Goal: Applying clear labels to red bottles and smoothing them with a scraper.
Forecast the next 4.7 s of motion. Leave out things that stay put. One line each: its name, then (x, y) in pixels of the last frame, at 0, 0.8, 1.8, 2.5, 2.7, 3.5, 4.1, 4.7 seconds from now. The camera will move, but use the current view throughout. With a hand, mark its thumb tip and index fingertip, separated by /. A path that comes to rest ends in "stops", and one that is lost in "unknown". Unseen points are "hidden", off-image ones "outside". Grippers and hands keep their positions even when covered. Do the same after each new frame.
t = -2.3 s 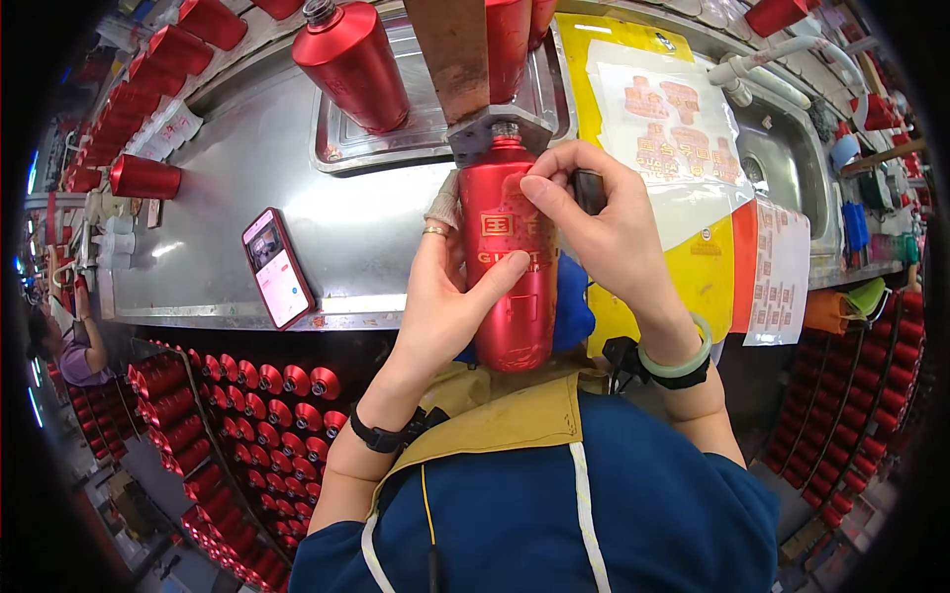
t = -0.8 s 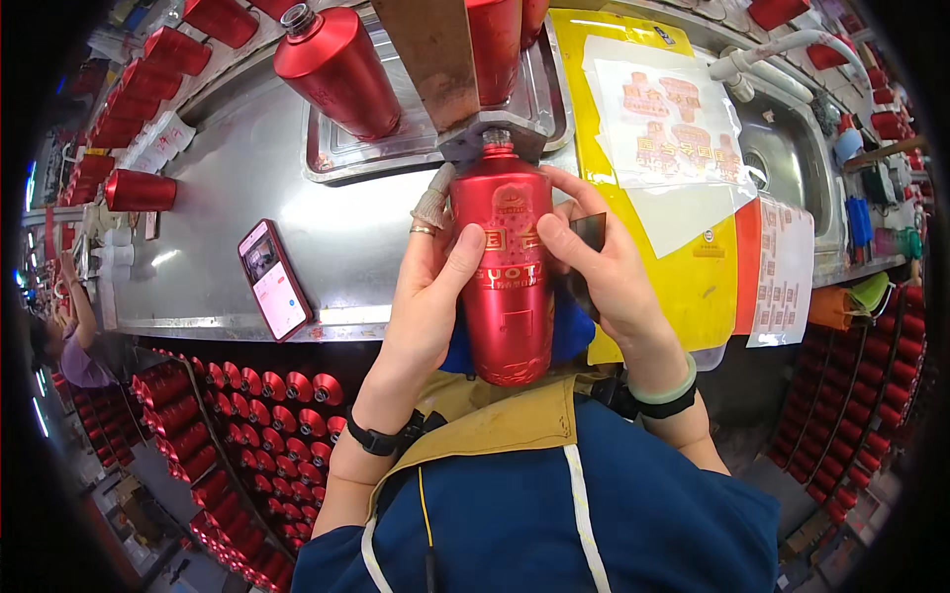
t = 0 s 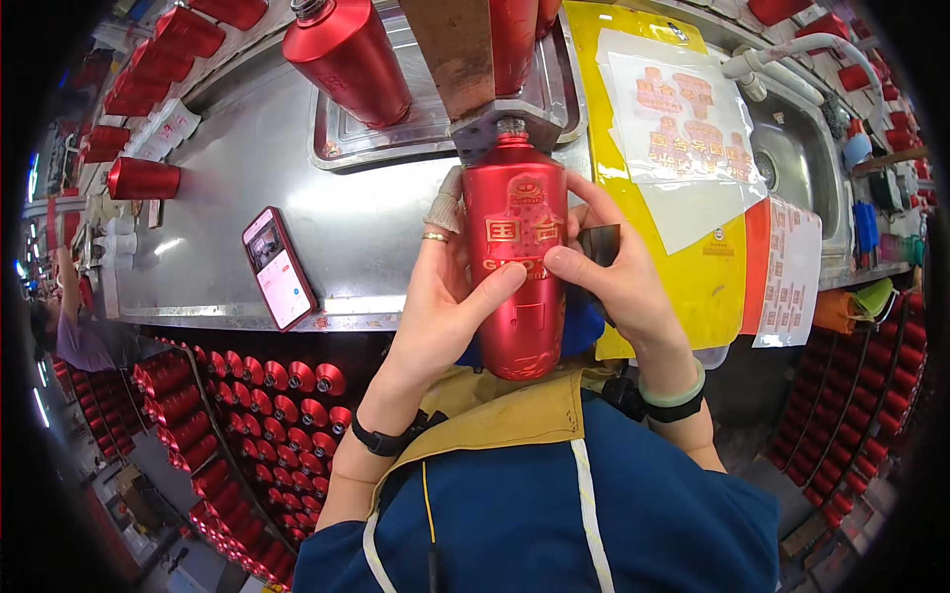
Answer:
dark flat scraper: (598, 246) (596, 198) (595, 199) (588, 160) (596, 144) (597, 221) (602, 251) (601, 238)
left hand: (525, 271)/(465, 174) (503, 183)/(483, 143) (505, 187)/(482, 143) (500, 181)/(481, 131) (487, 178)/(483, 133) (516, 207)/(483, 153) (558, 249)/(497, 169) (508, 255)/(477, 176)
right hand: (549, 251)/(557, 180) (539, 176)/(542, 160) (528, 191)/(539, 161) (595, 168)/(585, 126) (614, 154)/(593, 119) (553, 209)/(553, 173) (571, 226)/(558, 195) (622, 219)/(610, 176)

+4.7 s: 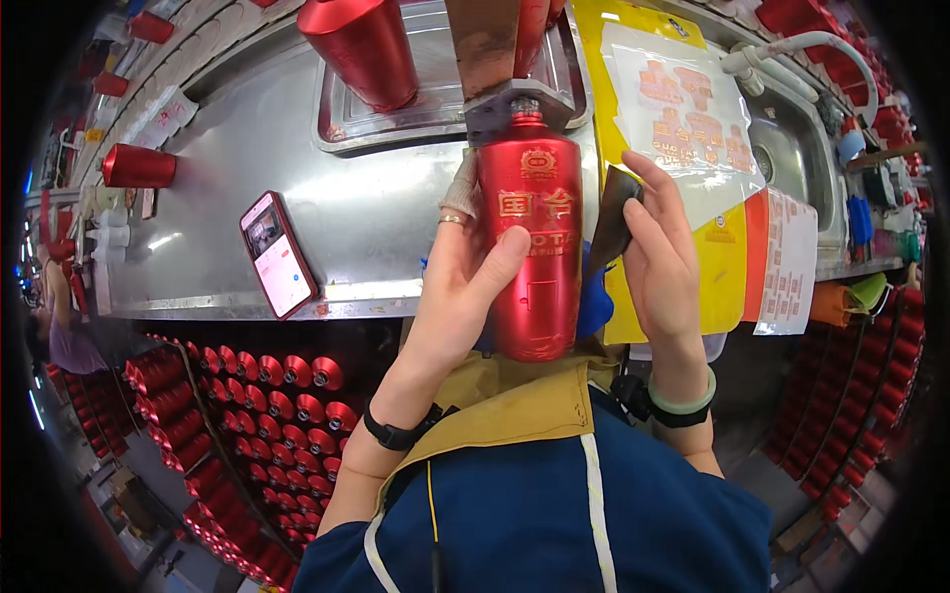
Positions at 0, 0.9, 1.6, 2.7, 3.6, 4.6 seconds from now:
red bottle with gold label: (531, 240) (535, 239) (540, 234) (523, 211) (531, 231) (535, 220)
dark flat scraper: (612, 219) (612, 202) (566, 93) (614, 224) (622, 152) (486, 327)
left hand: (524, 231)/(490, 156) (527, 189)/(485, 140) (554, 303)/(506, 203) (592, 306)/(552, 215) (566, 299)/(491, 230) (525, 323)/(498, 246)
right hand: (633, 200)/(619, 160) (632, 183)/(622, 149) (584, 117)/(540, 63) (624, 205)/(625, 182) (631, 139)/(618, 96) (540, 327)/(509, 338)

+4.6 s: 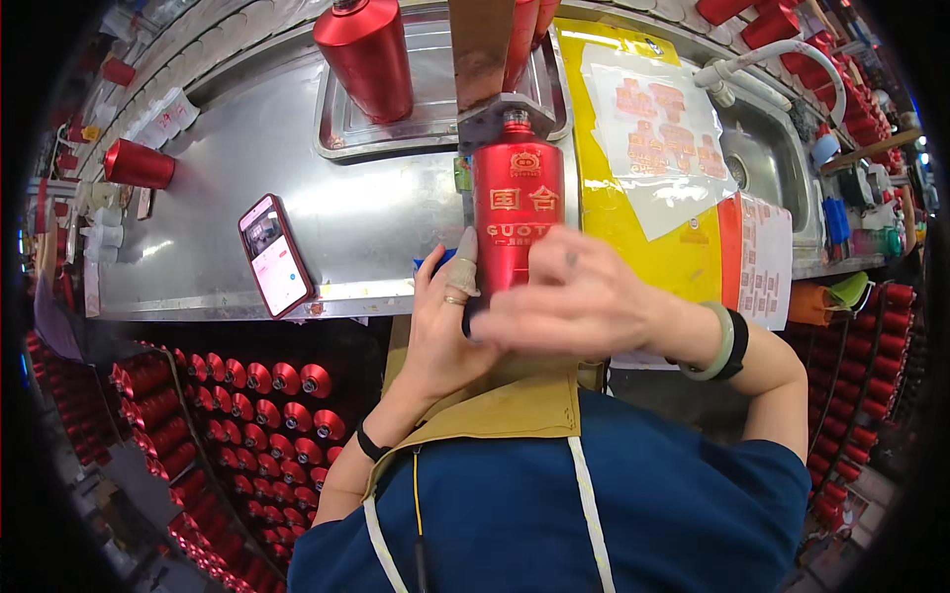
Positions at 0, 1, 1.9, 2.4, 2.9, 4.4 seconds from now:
dark flat scraper: (475, 316) (625, 154) (622, 165) hidden hidden hidden
plain red bottle: hidden hidden hidden hidden outside (175, 15)
left hand: (510, 321)/(484, 245) (523, 326)/(470, 226) (525, 289)/(505, 217) (95, 112)/(121, 102) outside/(153, 6) outside
right hand: (525, 316)/(497, 325) (635, 145)/(650, 113) (630, 155)/(633, 136) unknown

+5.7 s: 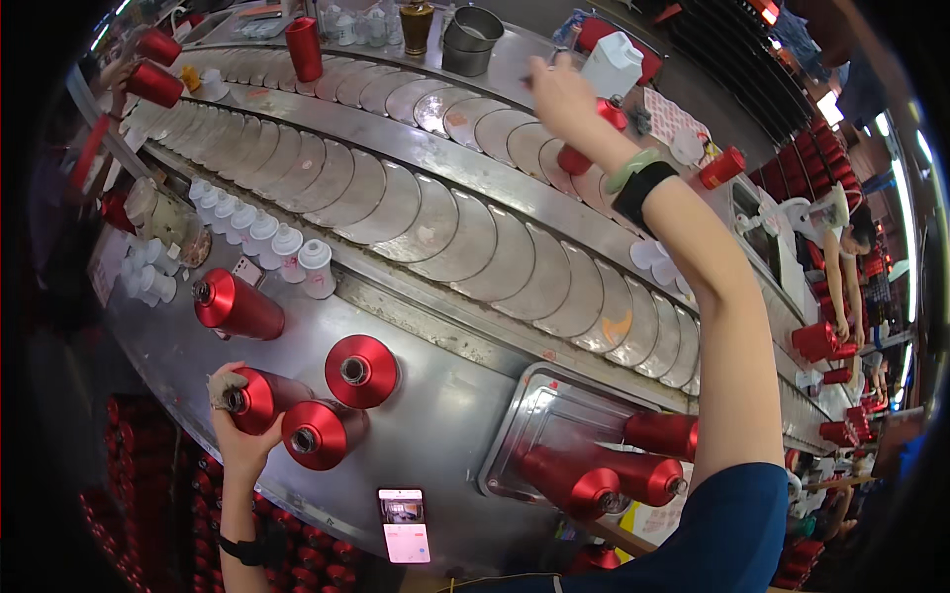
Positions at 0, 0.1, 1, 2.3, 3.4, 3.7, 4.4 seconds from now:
plain red bottle: (264, 400) (268, 399) (248, 399) (247, 394) (235, 416) (232, 421) (268, 441)
plain red bottle: (589, 141) (582, 137) (448, 361) (429, 440) stops
plain red bottle: hidden (818, 334) (818, 334) (769, 283) (749, 240) (736, 151) (486, 262)
left hand: (285, 417)/(244, 377) (287, 417)/(248, 380) (264, 409)/(231, 372) (266, 423)/(223, 385) (356, 349)/(333, 296) (257, 436)/(210, 394) (315, 394)/(260, 344)
right hand: (530, 85)/(533, 66) (572, 83)/(580, 65) (473, 360)/(458, 332) (780, 236)/(787, 231) (746, 228)/(770, 230) (738, 138)/(763, 145) (519, 164)/(576, 100)

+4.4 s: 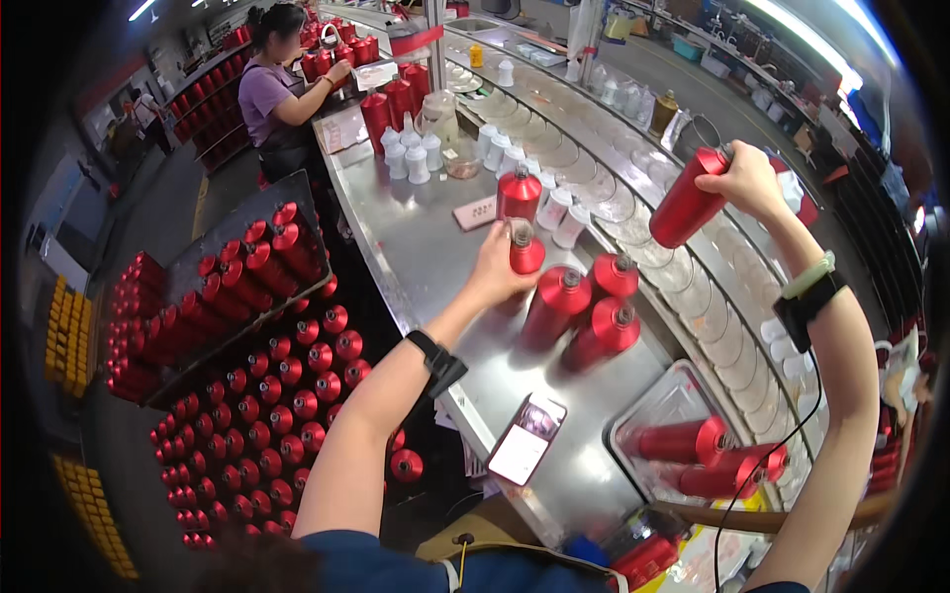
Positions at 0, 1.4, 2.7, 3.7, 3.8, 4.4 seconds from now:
plain red bottle: (522, 258) (504, 274) hidden hidden hidden hidden
plain red bottle: (690, 199) (634, 301) stops
left hand: (538, 273)/(522, 227) (515, 220)/(477, 167) (689, 440)/(700, 384) (700, 387)/(702, 342) (702, 388)/(705, 341) (697, 382)/(705, 332)
right hand: (704, 179)/(727, 166) (669, 216)/(667, 223) outside outside outside outside

